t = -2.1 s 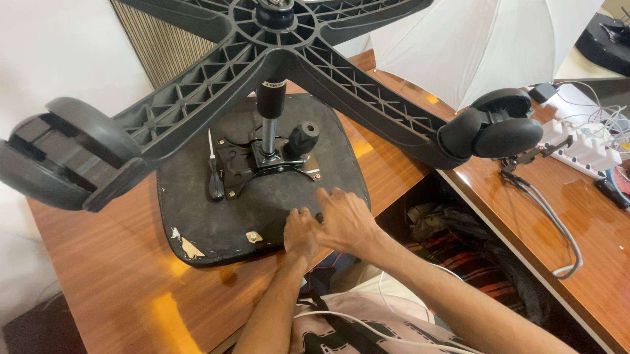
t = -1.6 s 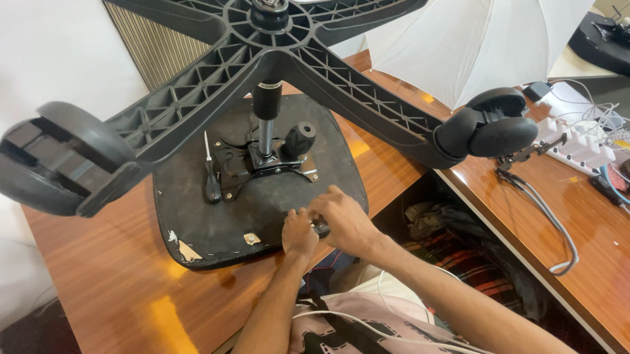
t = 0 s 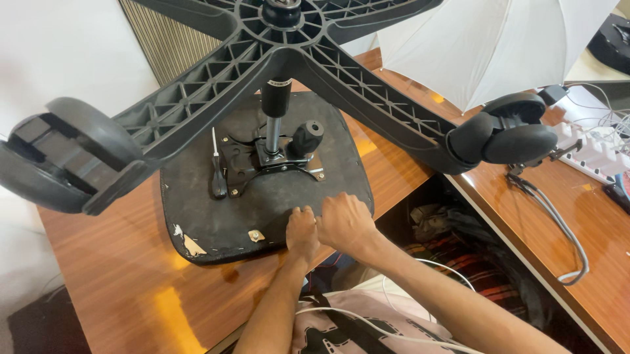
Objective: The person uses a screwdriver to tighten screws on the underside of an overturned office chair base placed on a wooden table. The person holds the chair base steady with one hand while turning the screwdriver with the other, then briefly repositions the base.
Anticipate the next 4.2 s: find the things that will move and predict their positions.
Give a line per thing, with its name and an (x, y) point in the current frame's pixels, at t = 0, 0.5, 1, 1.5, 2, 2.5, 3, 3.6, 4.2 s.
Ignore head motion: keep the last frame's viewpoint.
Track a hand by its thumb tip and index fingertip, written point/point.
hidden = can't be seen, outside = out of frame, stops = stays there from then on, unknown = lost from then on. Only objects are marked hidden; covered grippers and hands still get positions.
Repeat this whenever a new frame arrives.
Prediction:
right hand: (320, 222)/(335, 222) (332, 235)/(331, 221) (330, 229)/(326, 220) (314, 224)/(323, 215) (326, 221)/(333, 216) (325, 217)/(321, 200) (317, 207)/(336, 210) (330, 215)/(325, 207) (324, 215)/(326, 208)

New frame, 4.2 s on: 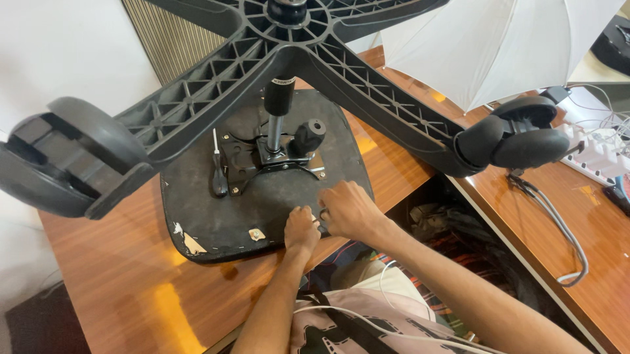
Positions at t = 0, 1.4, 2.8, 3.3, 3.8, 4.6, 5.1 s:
right hand: (326, 213)/(329, 206) (339, 216)/(323, 202) (338, 218)/(331, 214) (319, 218)/(326, 202) (336, 221)/(329, 209) (320, 212)/(319, 205) (332, 211)/(339, 213)

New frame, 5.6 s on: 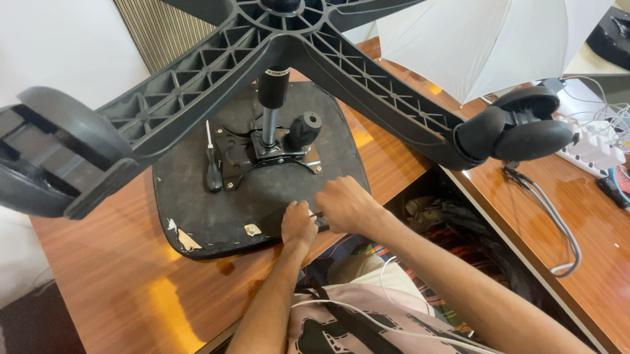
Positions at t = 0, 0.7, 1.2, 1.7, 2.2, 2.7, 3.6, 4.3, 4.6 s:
right hand: (334, 214)/(335, 212) (336, 221)/(335, 219) (334, 206)/(330, 203) (318, 236)/(325, 237) (324, 240)/(327, 237) (322, 237)/(327, 230) (318, 234)/(320, 223) (320, 226)/(328, 226) (322, 227)/(328, 225)

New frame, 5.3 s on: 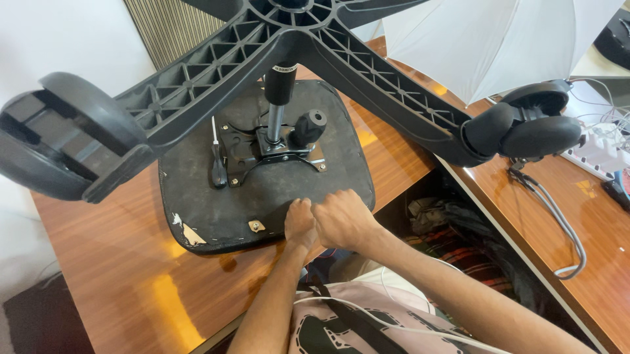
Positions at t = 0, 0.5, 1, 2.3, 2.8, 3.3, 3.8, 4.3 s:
black-handled screwdriver: hidden (319, 214) (320, 208) (325, 206) (323, 204) (316, 203) (325, 201) (324, 203)
right hand: (326, 222)/(335, 224) (331, 216)/(337, 213) (322, 209)/(335, 207) (334, 209)/(342, 204) (329, 207)/(325, 205) (315, 197)/(340, 199) (333, 202)/(321, 185) (330, 205)/(325, 198)

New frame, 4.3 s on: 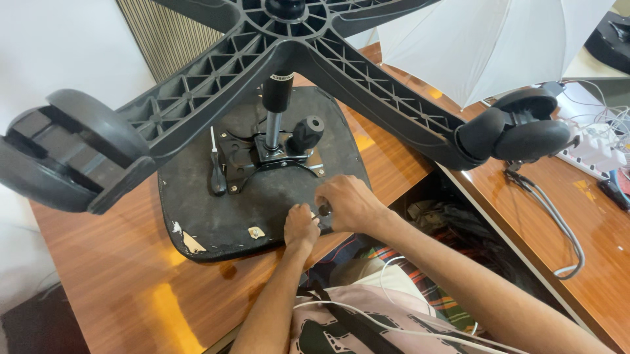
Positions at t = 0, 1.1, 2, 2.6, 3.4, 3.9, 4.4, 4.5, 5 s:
black-handled screwdriver: (324, 208) (313, 212) (324, 215) (322, 221) (321, 214) (314, 212) (328, 211) stops
right hand: (330, 210)/(324, 204) (314, 220)/(318, 211) (329, 218)/(329, 203) (330, 225)/(328, 216) (327, 215)/(327, 201) (321, 221)/(316, 212) (332, 213)/(331, 199) (335, 214)/(332, 195) (342, 218)/(330, 205)

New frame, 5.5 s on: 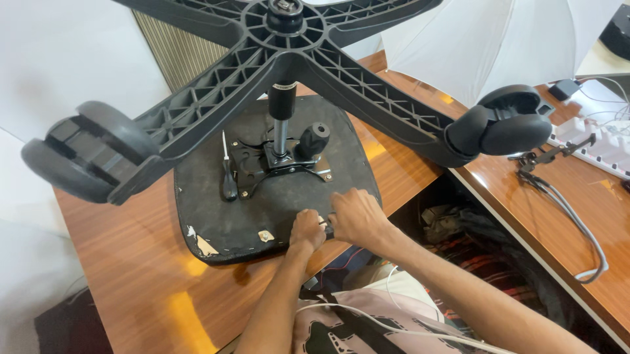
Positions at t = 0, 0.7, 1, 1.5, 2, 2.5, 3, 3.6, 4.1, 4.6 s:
right hand: (332, 216)/(343, 211) (338, 223)/(336, 211) (338, 211)/(354, 214) (343, 229)/(338, 219) (334, 220)/(348, 221) (348, 228)/(341, 219) (341, 223)/(344, 218) (332, 228)/(323, 220) (326, 222)/(336, 220) (340, 226)/(332, 209)

